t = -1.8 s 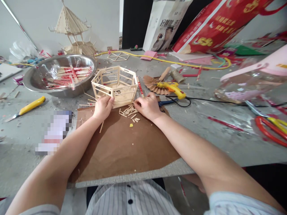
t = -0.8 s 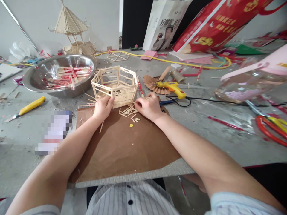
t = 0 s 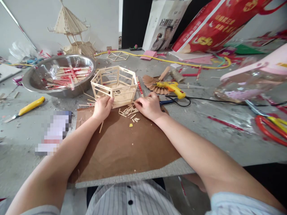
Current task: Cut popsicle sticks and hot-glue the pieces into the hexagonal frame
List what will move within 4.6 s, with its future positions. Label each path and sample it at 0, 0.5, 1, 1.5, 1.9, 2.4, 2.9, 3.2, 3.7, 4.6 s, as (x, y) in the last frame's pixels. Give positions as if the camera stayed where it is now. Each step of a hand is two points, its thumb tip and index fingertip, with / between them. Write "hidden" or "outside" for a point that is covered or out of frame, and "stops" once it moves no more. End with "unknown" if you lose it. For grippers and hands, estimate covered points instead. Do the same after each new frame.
short thin wooden stick: hidden hidden hidden hidden hidden (134, 102) (134, 101) (136, 100) (139, 94) hidden
left hand: (113, 98)/(111, 105) (113, 97)/(111, 106) (113, 98)/(111, 106) (113, 97)/(111, 106) (113, 97)/(111, 106) (113, 98)/(111, 105) (113, 98)/(111, 105) (113, 98)/(111, 106) (110, 98)/(110, 104) (129, 114)/(127, 116)
right hand: (135, 102)/(137, 105) (135, 102)/(137, 104) (134, 102)/(137, 104) (135, 101)/(136, 104) (134, 101)/(136, 104) (135, 103)/(136, 102) (135, 102)/(137, 104) (137, 100)/(141, 103) (143, 93)/(143, 99) (137, 101)/(136, 101)

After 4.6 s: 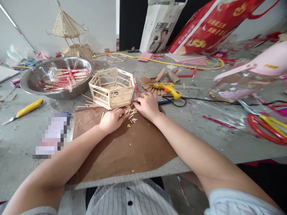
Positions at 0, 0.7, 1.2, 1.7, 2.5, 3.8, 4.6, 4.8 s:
yellow hot glue gun: (170, 89) (170, 89) (169, 89) (163, 91) (152, 95) (147, 98) stops
left hand: (127, 115)/(125, 117) (126, 116)/(123, 117) (125, 115)/(122, 115) (124, 113)/(125, 113) (121, 111)/(121, 111) stops
right hand: (134, 102)/(134, 102) (130, 102)/(130, 104) (167, 83)/(168, 83) unknown

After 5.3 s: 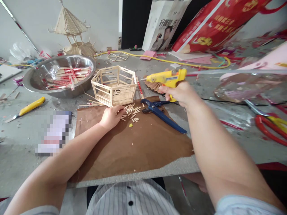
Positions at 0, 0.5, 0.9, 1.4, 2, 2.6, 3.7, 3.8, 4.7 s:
yellow hot glue gun: (168, 79) (175, 83) (175, 86) (175, 90) stops
short thin wooden stick: (126, 106) (129, 106) (131, 107) (129, 106) (137, 100) (134, 101) stops
left hand: (125, 110)/(124, 110) (130, 114)/(130, 112) (132, 111)/(133, 109) (129, 108)/(131, 107) (132, 122)/(131, 110) (131, 119)/(125, 108) (131, 118)/(123, 111) (131, 118)/(123, 111) (130, 116)/(124, 112)
right hand: (158, 89)/(160, 87) (173, 85)/(175, 91) (159, 85)/(159, 86) (128, 108)/(126, 109) (142, 101)/(141, 103) (138, 102)/(138, 104) stops

